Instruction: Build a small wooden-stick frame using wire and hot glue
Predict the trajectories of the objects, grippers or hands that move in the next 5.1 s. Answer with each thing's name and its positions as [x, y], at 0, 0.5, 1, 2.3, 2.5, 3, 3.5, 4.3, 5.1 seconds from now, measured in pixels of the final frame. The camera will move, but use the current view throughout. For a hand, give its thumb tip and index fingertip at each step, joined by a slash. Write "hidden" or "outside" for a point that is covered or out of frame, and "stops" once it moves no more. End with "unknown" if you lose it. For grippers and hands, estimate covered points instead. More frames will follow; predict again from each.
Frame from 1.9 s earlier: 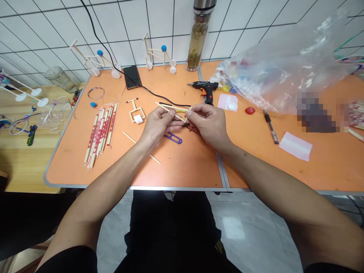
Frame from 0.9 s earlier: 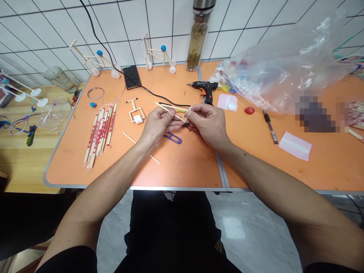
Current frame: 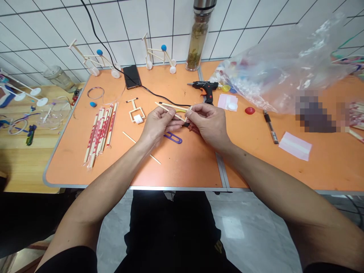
red-handled pliers: [191, 127] [191, 127] [191, 127] [191, 127] [191, 127] [191, 127] [191, 127] [191, 127] [194, 102]
thick wooden stick: [171, 112] [170, 112] [170, 112] [158, 102] [165, 106] [185, 138] [178, 135] [181, 119] [165, 104]
thin wooden stick: [175, 108] [175, 107] [174, 108] [181, 130] [177, 136] stops
short wooden stick: [187, 117] [187, 117] [187, 117] [198, 140] [193, 143] stops
left hand: [181, 106]/[174, 112] [180, 106]/[174, 112] [180, 107]/[174, 112] [171, 96]/[163, 102] [178, 102]/[169, 106] [196, 144]/[187, 144] [195, 130]/[187, 131] [183, 123]/[180, 124] [169, 105]/[165, 108]
right hand: [182, 111]/[187, 116] [183, 112]/[187, 115] [183, 112]/[187, 116] [196, 139]/[200, 141] [195, 137]/[201, 140] [184, 123]/[176, 122] [191, 119]/[185, 124] [191, 118]/[183, 114] [195, 110]/[191, 108]

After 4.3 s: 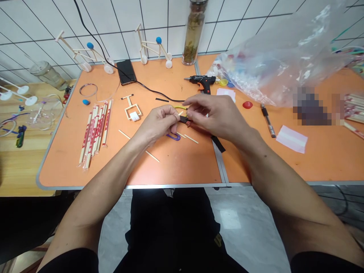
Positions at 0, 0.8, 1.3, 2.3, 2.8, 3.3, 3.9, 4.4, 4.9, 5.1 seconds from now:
red-handled pliers: [185, 121] [192, 97] [205, 88] [178, 108] [180, 109] [182, 111] [181, 112] [194, 108] [183, 103] [183, 103]
thick wooden stick: [179, 115] [162, 100] [161, 96] [171, 105] [172, 106] [174, 107] [171, 109] [154, 118] [159, 116] [160, 115]
thin wooden stick: [181, 135] [181, 135] [181, 135] [181, 135] [181, 135] [181, 135] [181, 135] [181, 135] [181, 135] [174, 131]
left hand: [181, 119]/[178, 120] [167, 101]/[162, 104] [166, 98]/[160, 102] [175, 105]/[169, 110] [178, 106]/[170, 112] [187, 106]/[170, 114] [181, 108]/[169, 114] [170, 95]/[159, 102] [165, 92]/[152, 101] [167, 91]/[153, 100]
right hand: [189, 114]/[181, 110] [193, 105]/[189, 104] [190, 100]/[183, 107] [185, 120]/[180, 119] [186, 120]/[182, 121] [184, 121]/[189, 121] [182, 120]/[185, 121] [193, 117]/[200, 112] [187, 132]/[187, 135] [186, 132]/[184, 136]

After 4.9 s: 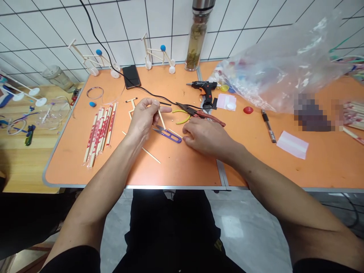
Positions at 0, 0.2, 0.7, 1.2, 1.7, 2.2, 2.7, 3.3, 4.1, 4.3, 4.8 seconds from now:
thick wooden stick: [162, 119] [163, 118] [166, 115] [174, 121] [176, 120] [167, 111] [166, 110] [168, 110] [174, 113] [174, 113] [177, 115]
thin wooden stick: [175, 133] [176, 134] [182, 114] [177, 111] [175, 112] [169, 107] [169, 107] [170, 106] [175, 108] stops
short wooden stick: [192, 142] [192, 142] [192, 142] [192, 142] [192, 142] [187, 141] [186, 140] [188, 117] stops
left hand: [168, 96]/[156, 104] [170, 95]/[156, 104] [167, 98]/[159, 100] [178, 107]/[173, 107] [182, 107]/[174, 110] [170, 96]/[161, 103] [169, 95]/[161, 102] [169, 94]/[161, 103] [175, 98]/[166, 105] [174, 101]/[166, 106] [178, 103]/[170, 107]
right hand: [189, 134]/[188, 138] [188, 135]/[185, 139] [194, 121]/[189, 122] [188, 120]/[187, 121] [183, 117]/[182, 120] [193, 138]/[195, 144] [193, 137]/[192, 141] [190, 121]/[185, 117] [179, 111]/[187, 113] [181, 109]/[188, 112] [183, 111]/[188, 115]

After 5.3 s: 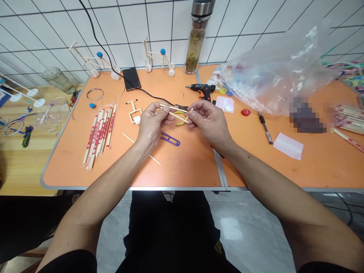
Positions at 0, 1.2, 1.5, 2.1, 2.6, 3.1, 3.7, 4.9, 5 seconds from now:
left hand: [174, 102]/[166, 108] [175, 102]/[167, 106] [172, 100]/[163, 104] [174, 104]/[171, 108] [176, 107]/[176, 108] [174, 107]/[173, 109] [176, 107]/[175, 109] stops
right hand: [185, 111]/[189, 111] [181, 113]/[188, 117] [182, 110]/[190, 115] [181, 110]/[190, 115] [178, 113]/[187, 117] stops

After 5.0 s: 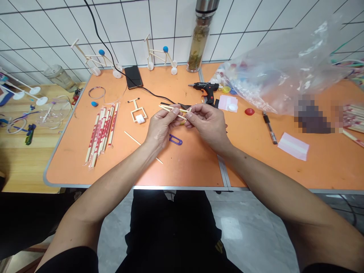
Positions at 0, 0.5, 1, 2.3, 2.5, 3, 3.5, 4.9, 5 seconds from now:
left hand: [180, 106]/[179, 107] [179, 104]/[178, 107] [180, 105]/[180, 109] [183, 108]/[182, 110] [184, 107]/[182, 112] [184, 107]/[182, 112] [184, 106]/[182, 112] [179, 100]/[181, 104] [175, 99]/[179, 104]
right hand: [181, 112]/[188, 115] [185, 108]/[192, 112] [187, 108]/[194, 111] [188, 111]/[191, 114] [187, 111]/[191, 114] [187, 111]/[190, 114] [187, 112]/[190, 114] [183, 112]/[189, 116] [182, 114]/[187, 117]

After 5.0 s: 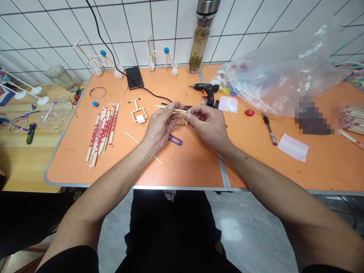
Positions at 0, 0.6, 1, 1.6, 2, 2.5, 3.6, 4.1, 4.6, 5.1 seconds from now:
thick wooden stick: [171, 109] [171, 111] [176, 106] [175, 107] [172, 108] [174, 108] [174, 108] [177, 105] stops
thin wooden stick: [177, 112] [176, 115] [177, 115] [169, 112] [167, 111] [169, 112] [169, 111] [176, 112] [177, 114] [178, 114]
left hand: [176, 99]/[180, 104] [176, 98]/[179, 106] [179, 103]/[180, 101] [175, 104]/[175, 104] [173, 102]/[172, 106] [174, 103]/[174, 106] [175, 103]/[174, 106] [181, 107]/[180, 110] [182, 107]/[181, 109] [179, 109]/[181, 109]
right hand: [182, 114]/[188, 117] [183, 116]/[187, 119] [186, 115]/[191, 117] [187, 116]/[190, 118] [182, 115]/[187, 116] [183, 112]/[187, 113] [184, 112]/[188, 115] [188, 109]/[192, 113] stops

